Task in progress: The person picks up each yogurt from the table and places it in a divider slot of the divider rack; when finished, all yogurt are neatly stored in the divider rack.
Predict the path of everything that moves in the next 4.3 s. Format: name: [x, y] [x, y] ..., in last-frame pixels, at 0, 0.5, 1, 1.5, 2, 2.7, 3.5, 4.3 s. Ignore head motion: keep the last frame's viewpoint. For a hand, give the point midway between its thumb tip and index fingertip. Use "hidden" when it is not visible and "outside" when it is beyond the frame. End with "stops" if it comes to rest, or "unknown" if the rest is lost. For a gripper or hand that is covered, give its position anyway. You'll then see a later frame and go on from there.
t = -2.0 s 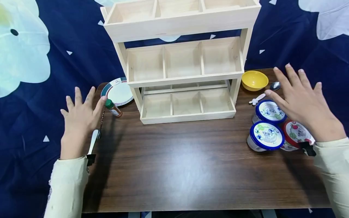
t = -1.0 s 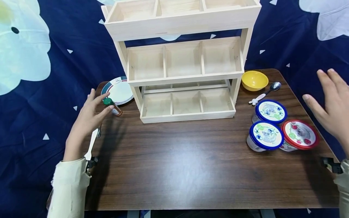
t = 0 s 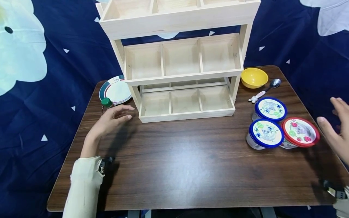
yogurt tub with red lid: [299, 133] [299, 133] [299, 133] [298, 133] [297, 133] [299, 133] [315, 123] [302, 109]
left hand: [127, 113] [133, 115] [135, 117] stops
right hand: [324, 106] [318, 116] [309, 123] [303, 126] [299, 128] [300, 128] [324, 118] [311, 104]

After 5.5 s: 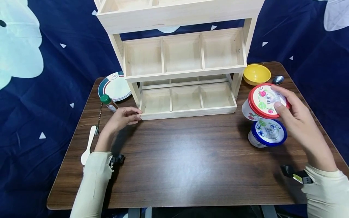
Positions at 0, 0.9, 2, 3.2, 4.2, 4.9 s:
yogurt tub with red lid: [265, 103] [241, 105] [209, 107] [182, 107] [169, 106] [162, 100]
right hand: [271, 95] [243, 97] [208, 98] [180, 99] [166, 98] [158, 92]

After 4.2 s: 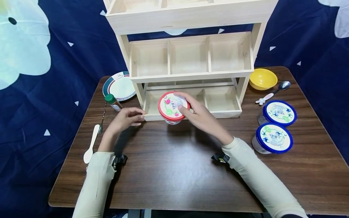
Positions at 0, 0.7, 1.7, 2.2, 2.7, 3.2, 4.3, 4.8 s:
yogurt tub with red lid: [174, 108] [167, 101] [159, 99] [155, 99] [158, 101] stops
right hand: [171, 100] [163, 94] [157, 91] [156, 94] [162, 94] [171, 93] [192, 93] [203, 93]

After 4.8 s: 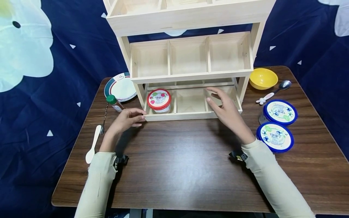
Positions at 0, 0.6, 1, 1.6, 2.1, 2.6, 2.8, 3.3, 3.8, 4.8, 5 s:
right hand: [203, 93] [221, 92] [234, 93] [245, 94] [260, 98] [273, 106] [282, 108] [293, 116] [298, 123] [287, 132] [282, 132]

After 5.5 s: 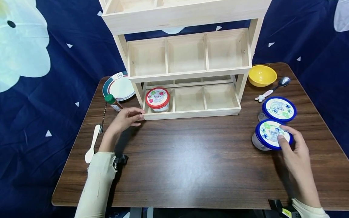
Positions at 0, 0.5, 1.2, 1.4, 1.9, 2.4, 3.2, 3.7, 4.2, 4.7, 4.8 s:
yogurt tub with blue lid: [272, 135] [272, 136] [279, 134] [281, 132] [283, 126] [282, 121] [276, 111] [272, 106] [263, 103] [255, 96] [253, 95]
right hand: [279, 130] [278, 130] [287, 128] [290, 127] [292, 121] [290, 116] [284, 105] [280, 101] [270, 97] [263, 90] [260, 89]

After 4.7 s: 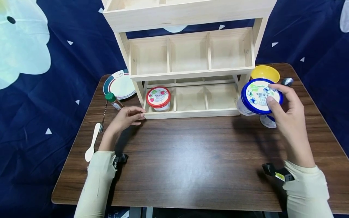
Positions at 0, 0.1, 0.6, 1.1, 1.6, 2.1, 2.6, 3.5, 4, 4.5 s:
yogurt tub with blue lid: [260, 97] [258, 97] [248, 99] [238, 99] [229, 100] [220, 101] [205, 103] [195, 99] [193, 94] [190, 96]
right hand: [266, 90] [264, 90] [251, 90] [241, 91] [231, 91] [220, 93] [205, 96] [194, 92] [191, 87] [188, 90]

